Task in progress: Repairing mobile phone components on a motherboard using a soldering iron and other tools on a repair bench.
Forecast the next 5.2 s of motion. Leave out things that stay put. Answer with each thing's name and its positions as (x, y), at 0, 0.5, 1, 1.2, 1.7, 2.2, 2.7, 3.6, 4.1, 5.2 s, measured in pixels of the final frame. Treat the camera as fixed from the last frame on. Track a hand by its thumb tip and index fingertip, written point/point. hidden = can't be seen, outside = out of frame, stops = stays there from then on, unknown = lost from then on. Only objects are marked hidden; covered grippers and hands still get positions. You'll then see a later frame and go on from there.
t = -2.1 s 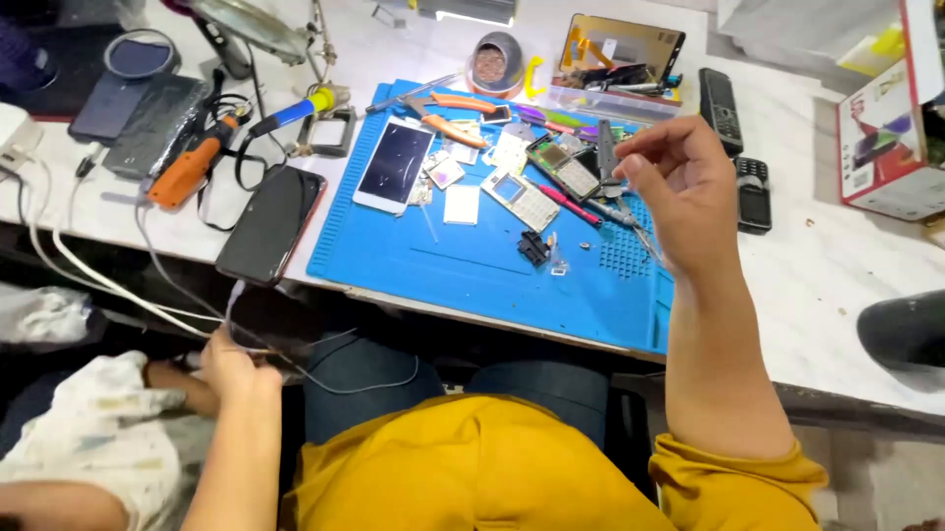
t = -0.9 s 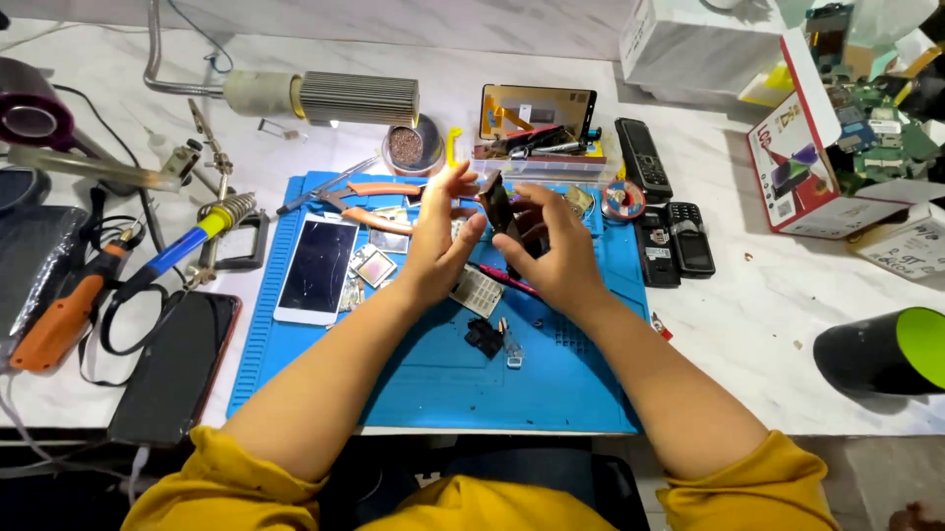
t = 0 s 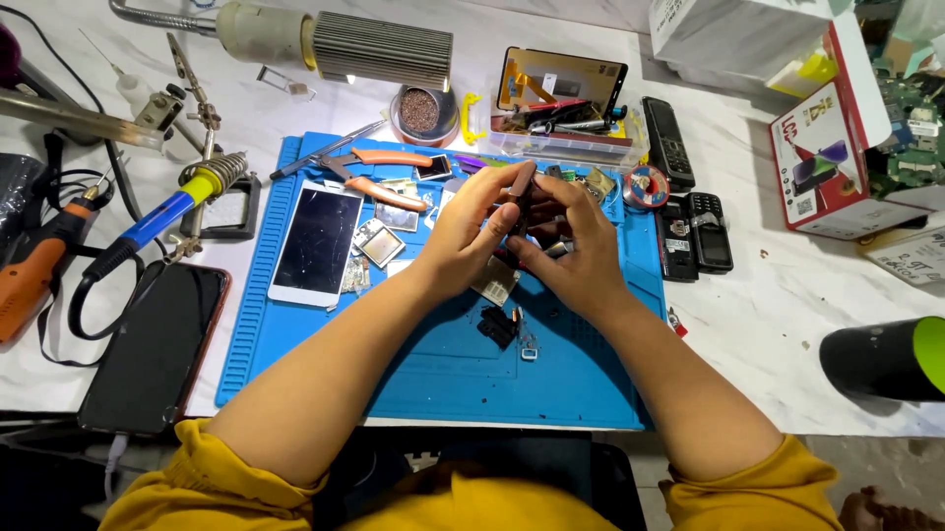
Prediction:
keypad phone circuit board with screen: (520, 199) (522, 209) (523, 223) (524, 226) (464, 202) (445, 191) (457, 200) (467, 211) (495, 206) (486, 206)
dark brown phone housing frame: (521, 196) (525, 206) (527, 219) (528, 222) (464, 200) (445, 189) (457, 199) (467, 210) (495, 206) (486, 206)
black-handled pry tool: (560, 193) (560, 193) (560, 193) (560, 193) (560, 193) (560, 193) (560, 193) (596, 201) (593, 216) (591, 218)
left hand: (514, 201)/(533, 161) (519, 208)/(536, 172) (524, 215)/(541, 183) (522, 214)/(542, 186) (426, 154)/(471, 156) (398, 153)/(455, 166) (421, 162)/(465, 175) (468, 172)/(480, 159) (531, 223)/(517, 180) (522, 229)/(506, 184)
right hand: (511, 239)/(541, 178) (509, 249)/(538, 195) (505, 254)/(539, 208) (503, 254)/(538, 210) (526, 223)/(534, 212) (541, 243)/(531, 228) (592, 204)/(590, 198) (559, 204)/(572, 199) (540, 220)/(546, 211) (552, 229)/(555, 229)

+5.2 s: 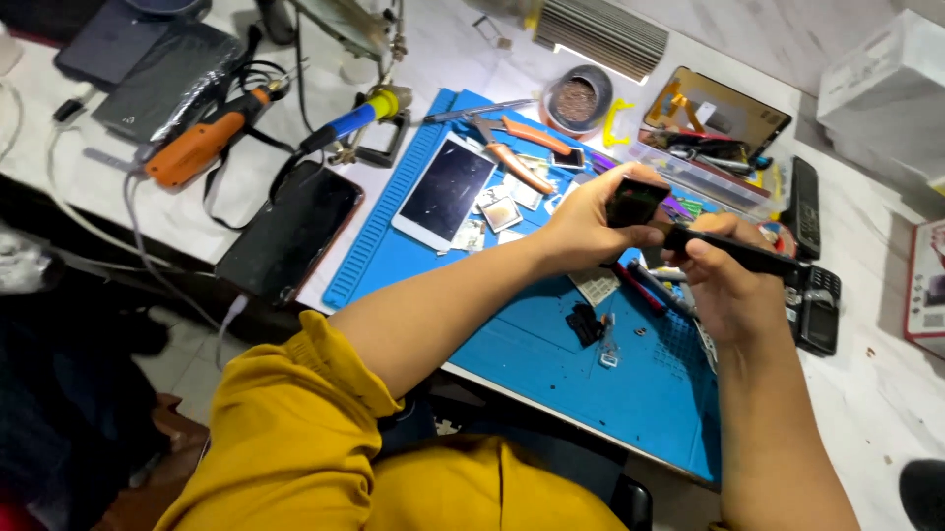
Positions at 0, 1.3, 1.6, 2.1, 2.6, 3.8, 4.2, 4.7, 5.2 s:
keypad phone circuit board with screen: (635, 205) (618, 217) (619, 219) (635, 219) (636, 233) (680, 213) stops
dark brown phone housing frame: (635, 205) (618, 217) (619, 219) (635, 219) (636, 233) (680, 213) stops
black-handled pry tool: (728, 251) (727, 232) (731, 238) (739, 239) (721, 246) (820, 245) (818, 242) (829, 231) (840, 227)
left hand: (659, 238)/(660, 191) (620, 170)/(650, 177) (631, 175)/(645, 181) (647, 191)/(652, 174) (655, 237)/(661, 191) (679, 233)/(687, 192) (671, 226)/(685, 179) (662, 221)/(670, 192) (665, 223)/(677, 194)
right hand: (692, 247)/(695, 248) (680, 222)/(697, 210) (680, 224)/(693, 214) (689, 226)/(701, 212) (677, 230)/(686, 213) (730, 230)/(753, 224) (738, 229)/(759, 227) (746, 220)/(757, 220) (749, 220)/(764, 218)

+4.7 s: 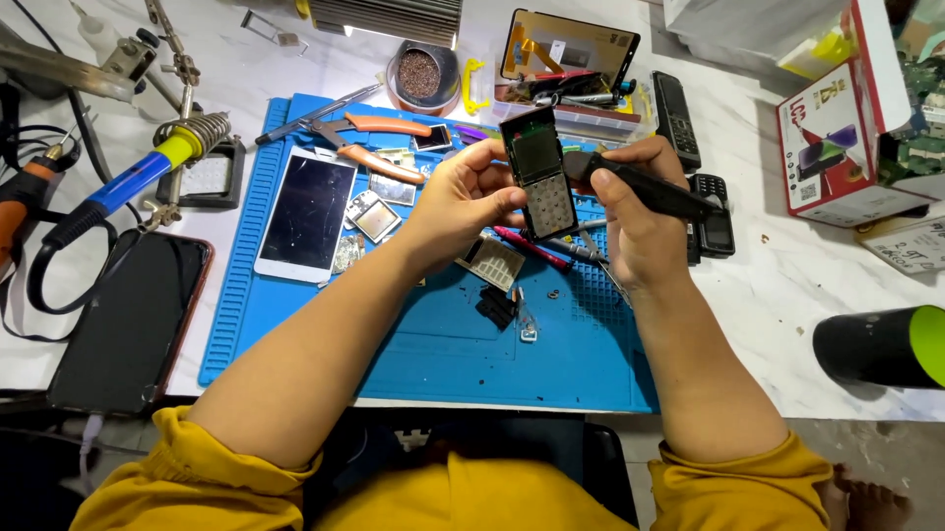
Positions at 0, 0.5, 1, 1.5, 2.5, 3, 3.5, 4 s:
keypad phone circuit board with screen: (539, 176) (541, 177) (540, 177) (540, 178) (537, 193) (547, 205) (530, 185) (539, 196)
dark brown phone housing frame: (539, 176) (541, 177) (540, 177) (540, 178) (535, 188) (544, 202) (525, 181) (535, 192)
black-handled pry tool: (642, 187) (648, 181) (649, 187) (645, 187) (591, 218) (607, 218) (590, 225) (596, 213)
left hand: (527, 191)/(528, 157) (527, 193)/(534, 158) (530, 191)/(540, 148) (531, 193)/(532, 152) (539, 218)/(538, 159) (551, 230)/(552, 172) (534, 203)/(531, 153) (543, 213)/(544, 170)
right hand: (602, 169)/(613, 164) (605, 168)/(619, 160) (606, 172)/(621, 164) (603, 169)/(617, 157) (567, 188)/(548, 166) (579, 189)/(564, 187) (557, 195)/(542, 165) (564, 190)/(555, 188)

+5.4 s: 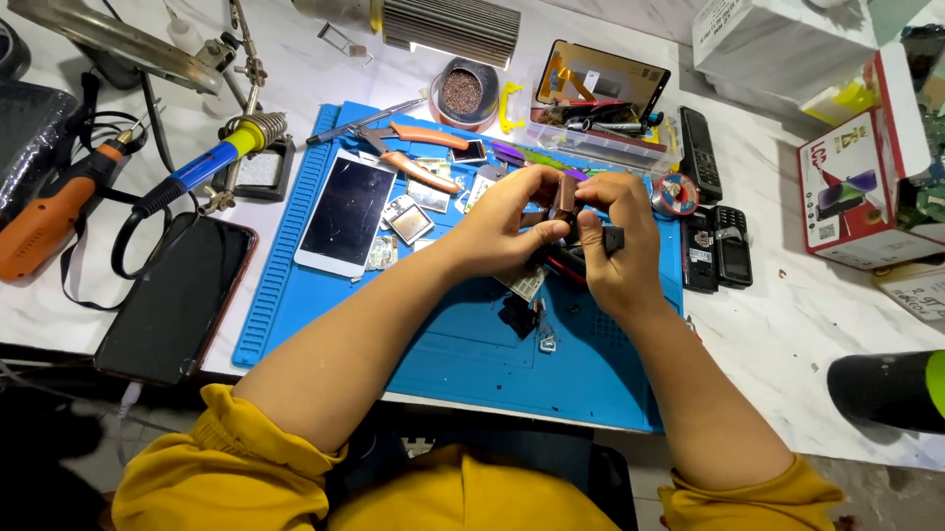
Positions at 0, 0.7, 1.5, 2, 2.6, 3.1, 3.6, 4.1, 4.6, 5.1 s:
keypad phone circuit board with screen: (569, 207) (582, 219) (606, 170) (581, 181) (561, 178) (567, 184) (574, 206) (572, 211) (573, 198) (574, 207)
dark brown phone housing frame: (564, 202) (518, 194) (525, 208) (530, 223) (520, 229) (520, 229) hidden hidden hidden hidden
black-handled pry tool: (610, 236) (653, 227) (678, 229) (655, 264) (637, 252) (646, 230) (631, 268) (619, 277) (635, 225) (633, 237)
left hand: (570, 220)/(567, 182) (518, 154)/(544, 146) (529, 174)/(546, 173) (530, 177)/(538, 184) (544, 172)/(554, 148) (561, 179)/(551, 142) (549, 187)/(546, 188) (548, 189)/(544, 194) (565, 196)/(552, 189) (572, 202)/(552, 201)
right hand: (586, 210)/(580, 197) (636, 206)/(620, 201) (664, 197)/(647, 182) (626, 246)/(635, 204) (612, 217)/(622, 181) (594, 207)/(611, 198) (613, 220)/(613, 229) (625, 225)/(618, 235) (579, 207)/(609, 212) (584, 206)/(616, 212)

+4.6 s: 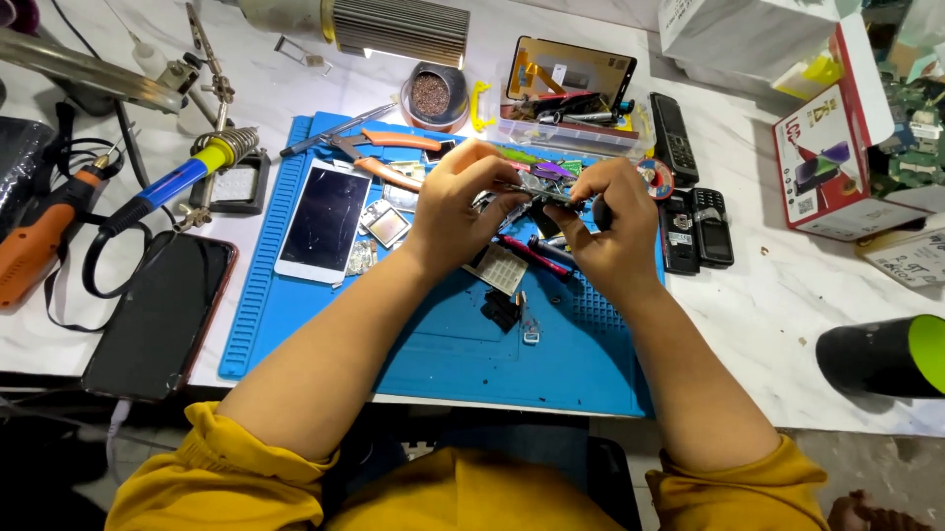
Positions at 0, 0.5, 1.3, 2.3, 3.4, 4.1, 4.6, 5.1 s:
keypad phone circuit board with screen: (540, 190) (541, 199) (553, 185) (529, 173) (528, 178) (513, 189) (517, 197) (527, 206)
black-handled pry tool: (602, 212) (602, 225) (609, 203) (604, 222) (633, 225) (607, 216) (595, 235) (600, 238)
left hand: (533, 189)/(520, 183) (538, 194)/(519, 195) (532, 194)/(530, 193) (537, 201)/(525, 130) (514, 186)/(519, 117) (516, 187)/(526, 152) (521, 194)/(531, 156) (531, 205)/(530, 185)
right hand: (547, 199)/(577, 202) (552, 198)/(583, 202) (551, 186)/(577, 173) (627, 198)/(588, 196) (699, 234)/(645, 191) (585, 206)/(610, 196) (567, 227)/(591, 214) (571, 217)/(577, 210)

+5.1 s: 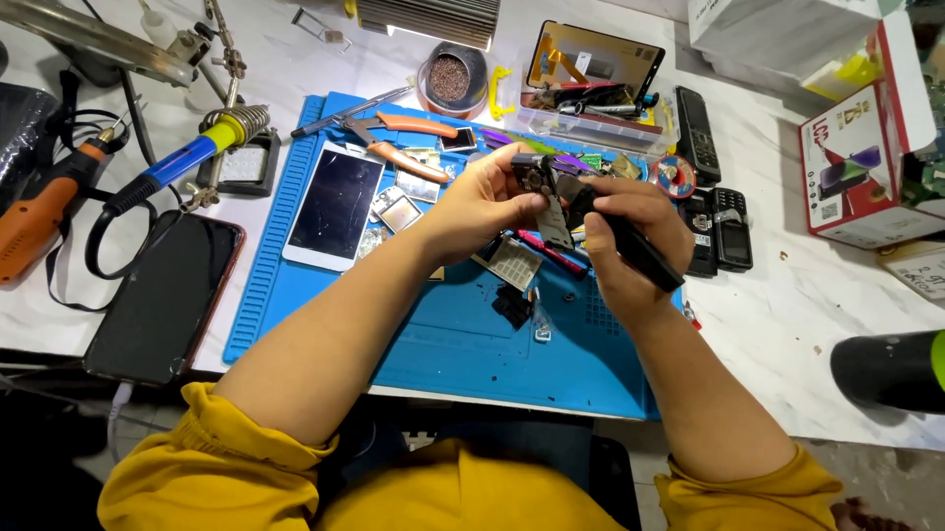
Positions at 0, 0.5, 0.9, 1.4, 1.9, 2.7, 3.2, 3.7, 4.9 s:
keypad phone circuit board with screen: (545, 199) (545, 201) (546, 201) (546, 200) (527, 180) (545, 175) (522, 133) (524, 152) (534, 180)
black-handled pry tool: (623, 236) (612, 242) (608, 245) (633, 208) (626, 203) (638, 186) (592, 161) (599, 182) (582, 203)
left hand: (549, 198)/(550, 177) (554, 203)/(551, 182) (552, 202)/(550, 177) (554, 199)/(551, 173) (547, 178)/(553, 146) (540, 168)/(557, 164) (524, 148)/(523, 113) (538, 170)/(523, 126) (556, 191)/(554, 150)
right hand: (594, 213)/(600, 206) (583, 214)/(592, 212) (580, 214)/(585, 219) (608, 185)/(618, 187) (604, 176)/(613, 173) (624, 170)/(628, 163) (713, 187)/(597, 142) (597, 185)/(606, 125) (584, 189)/(567, 173)

